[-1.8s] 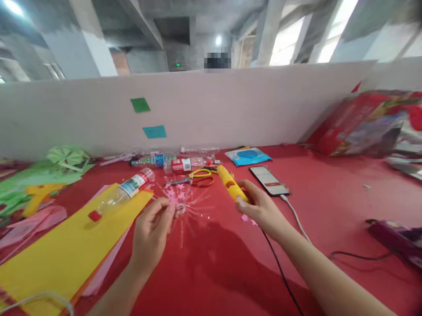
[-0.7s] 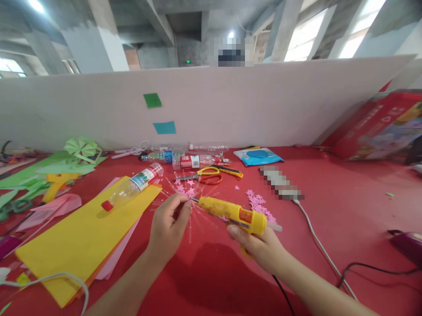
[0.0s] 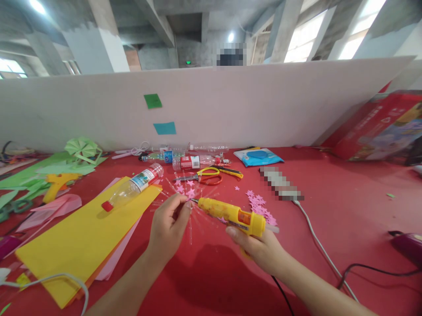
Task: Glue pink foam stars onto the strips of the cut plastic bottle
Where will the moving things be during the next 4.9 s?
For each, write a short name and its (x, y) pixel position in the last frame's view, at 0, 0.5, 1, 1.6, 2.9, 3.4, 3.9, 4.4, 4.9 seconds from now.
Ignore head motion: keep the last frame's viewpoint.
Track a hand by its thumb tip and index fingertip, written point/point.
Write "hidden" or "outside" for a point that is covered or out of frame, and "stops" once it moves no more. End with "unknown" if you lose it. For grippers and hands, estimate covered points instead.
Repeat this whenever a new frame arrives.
pink foam star: (189, 202) (189, 202) (192, 203) (197, 205) (179, 197) (193, 208) stops
left hand: (189, 202)/(189, 212) (189, 202)/(189, 213) (189, 206)/(191, 213) (195, 208)/(194, 219) (177, 197)/(181, 200) (188, 211)/(190, 206) (191, 214)/(195, 207) (192, 214)/(197, 212) (193, 211)/(194, 218)
right hand: (224, 227)/(234, 237) (223, 228)/(236, 239) (220, 230)/(237, 242) (243, 220)/(243, 216) (219, 193)/(219, 199) (205, 208)/(203, 214) (203, 207)/(203, 211) (202, 208)/(201, 212) (201, 209)/(200, 212)

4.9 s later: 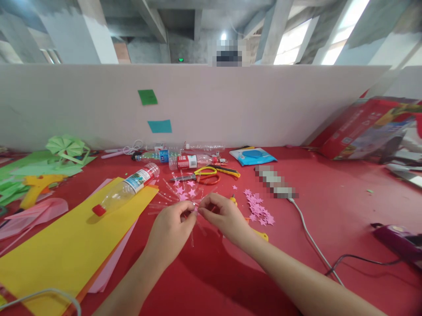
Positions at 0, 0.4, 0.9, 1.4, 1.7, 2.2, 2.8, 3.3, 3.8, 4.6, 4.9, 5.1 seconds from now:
pink foam star: (196, 210) (197, 208) (197, 207) (197, 204) hidden hidden hidden (183, 211) stops
left hand: (194, 212)/(196, 220) (193, 210)/(191, 222) (195, 206)/(190, 221) (193, 205)/(189, 214) (186, 200)/(182, 213) (181, 192)/(182, 209) (182, 194)/(180, 207) (176, 192)/(172, 209) (177, 195)/(178, 199) (216, 229)/(220, 238) (216, 218)/(218, 228) (216, 219)/(217, 233)
right hand: (202, 210)/(202, 213) (203, 210)/(201, 212) (204, 210)/(199, 211) (204, 209)/(197, 209) (205, 210)/(195, 207) (184, 215)/(180, 210) (187, 214)/(183, 211) (219, 197)/(215, 196) (249, 191)/(246, 194) (241, 185)/(236, 188) (221, 224)/(215, 225) (225, 217)/(220, 216)

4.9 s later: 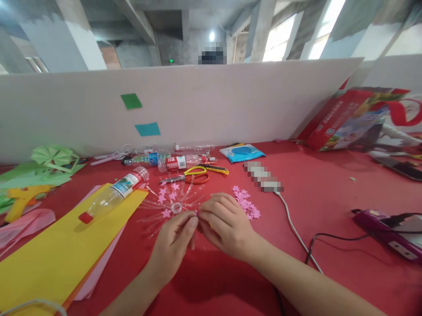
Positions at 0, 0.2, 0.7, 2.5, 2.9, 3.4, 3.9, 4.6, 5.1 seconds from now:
yellow hot glue gun with black cord: (222, 220) (222, 220) (221, 221) hidden (221, 212) (221, 212) (228, 195) (219, 212) (218, 197)
pink foam star: (196, 213) (198, 217) (192, 216) (174, 204) (174, 204) (174, 204) (181, 207) (191, 216) (196, 232)
left hand: (197, 217)/(201, 227) (197, 218)/(199, 231) (189, 219)/(189, 230) (173, 206)/(174, 216) (173, 205)/(174, 216) (173, 206)/(175, 215) (176, 212)/(179, 217) (188, 218)/(186, 230) (194, 226)/(193, 237)
right hand: (202, 222)/(196, 223) (205, 215)/(200, 215) (217, 212)/(219, 214) unknown

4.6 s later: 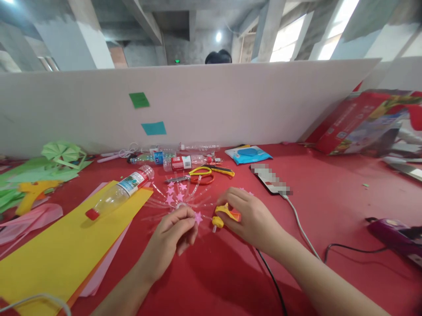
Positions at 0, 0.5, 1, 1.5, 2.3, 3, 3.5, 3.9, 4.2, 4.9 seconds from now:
yellow hot glue gun with black cord: (226, 214) (225, 200) stops
pink foam star: (198, 218) (203, 234) (194, 211) (196, 213) stops
left hand: (194, 219)/(192, 232) (200, 228)/(199, 239) (184, 214)/(191, 209) (189, 209)/(193, 206) (195, 215)/(198, 215) (198, 215)/(201, 211) (199, 215)/(200, 215) stops
right hand: (220, 213)/(218, 211) (213, 230)/(209, 237) (196, 209)/(201, 213) (199, 213)/(207, 219) (201, 215)/(208, 219) (204, 213)/(205, 218) stops

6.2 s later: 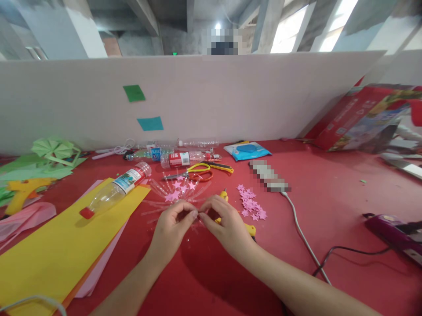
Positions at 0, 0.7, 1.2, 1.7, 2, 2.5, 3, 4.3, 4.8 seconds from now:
left hand: (197, 212)/(198, 217) (195, 208)/(197, 205) (190, 215)/(191, 204) (184, 213)/(191, 205) (162, 200)/(168, 193) (155, 188)/(159, 178) (162, 204)/(164, 196) (166, 204)/(164, 206) (175, 206)/(170, 209)
right hand: (203, 213)/(201, 218) (204, 212)/(203, 218) (202, 213)/(198, 215) (199, 210)/(197, 215) (203, 204)/(197, 202) (204, 209)/(191, 201) (215, 202)/(205, 200) (200, 215)/(193, 212) (201, 215)/(193, 213)

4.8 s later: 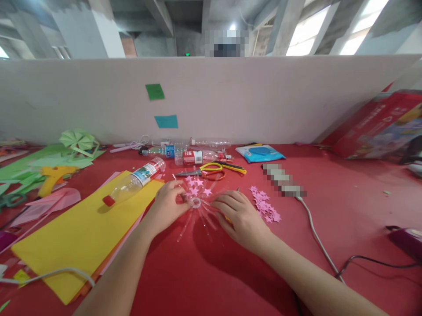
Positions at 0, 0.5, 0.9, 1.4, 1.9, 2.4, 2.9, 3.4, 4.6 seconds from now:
clear plastic bottle top cut into strips: (195, 203) (194, 201) (195, 202) (195, 202) (196, 201) (196, 201) (196, 201) (196, 201) (198, 192)
left hand: (191, 201)/(186, 203) (189, 204)/(189, 205) (189, 204)/(186, 204) (180, 205)/(184, 196) (167, 191)/(164, 183) (166, 184)/(164, 179) (173, 181)/(171, 179) (155, 199)/(157, 201) (193, 195)/(180, 182)
right hand: (218, 211)/(210, 208) (206, 220)/(193, 205) (205, 225)/(194, 212) (209, 222)/(196, 210) (225, 201)/(220, 202) (209, 227)/(204, 227) (212, 219)/(206, 218) (218, 209)/(211, 211) (213, 213)/(201, 209)

